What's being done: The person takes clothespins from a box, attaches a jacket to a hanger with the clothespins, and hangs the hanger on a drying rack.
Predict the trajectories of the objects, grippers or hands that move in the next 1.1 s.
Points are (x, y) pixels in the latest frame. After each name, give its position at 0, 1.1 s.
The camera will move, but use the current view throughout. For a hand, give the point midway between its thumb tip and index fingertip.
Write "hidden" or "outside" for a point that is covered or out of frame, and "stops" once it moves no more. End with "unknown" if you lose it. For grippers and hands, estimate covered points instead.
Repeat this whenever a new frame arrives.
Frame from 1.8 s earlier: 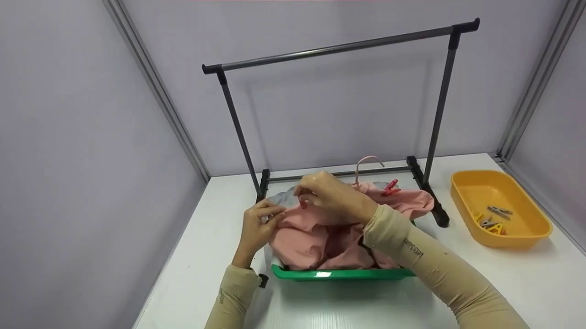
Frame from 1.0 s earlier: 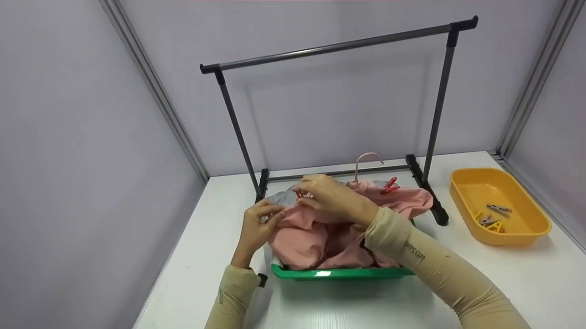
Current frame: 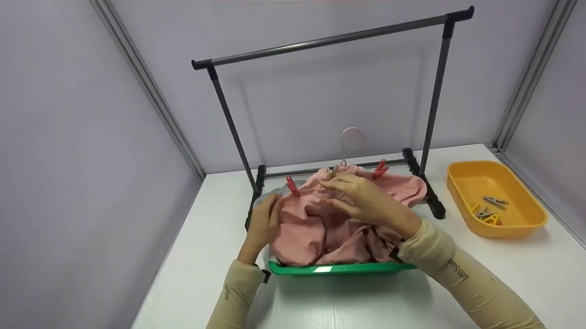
pink jacket on hanger: (339, 218) (337, 205)
red clothespin: (293, 187) (277, 166)
left hand: (281, 202) (267, 185)
right hand: (323, 195) (345, 193)

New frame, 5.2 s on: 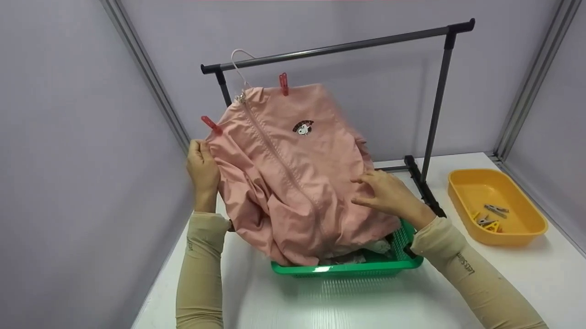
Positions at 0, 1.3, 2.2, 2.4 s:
left hand: (206, 145) (216, 188) (236, 214) (234, 204)
right hand: (351, 191) (380, 182) (383, 180) (382, 166)

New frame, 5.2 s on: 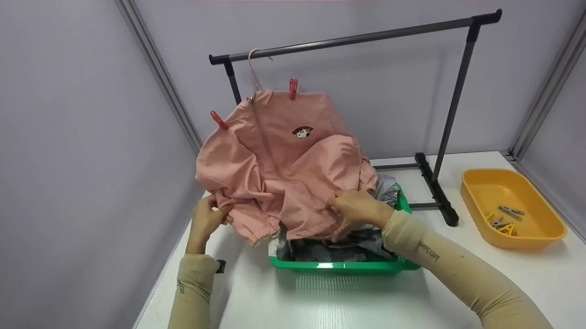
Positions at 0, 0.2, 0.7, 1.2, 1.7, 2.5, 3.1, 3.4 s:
left hand: (228, 205) (217, 203) (234, 225) (263, 225) (277, 223) (282, 209) (292, 210) (280, 196)
right hand: (331, 227) (335, 227) (336, 219) (341, 215) (341, 211) (336, 195) (329, 204) (366, 191)

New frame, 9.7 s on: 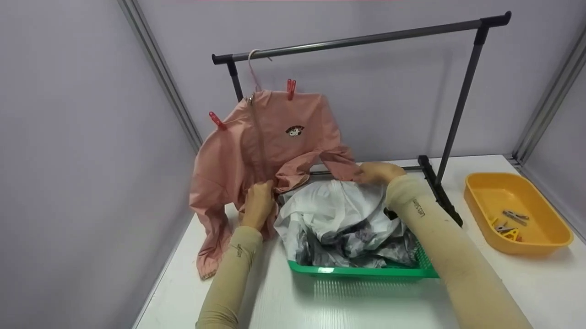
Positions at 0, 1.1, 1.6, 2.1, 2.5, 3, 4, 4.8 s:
left hand: (269, 190) (278, 185) (283, 203) (284, 191) (285, 192) (286, 192) (291, 196) (290, 209)
right hand: (352, 171) (360, 185) (360, 185) (361, 185) (363, 185) (365, 188) (367, 172) (348, 156)

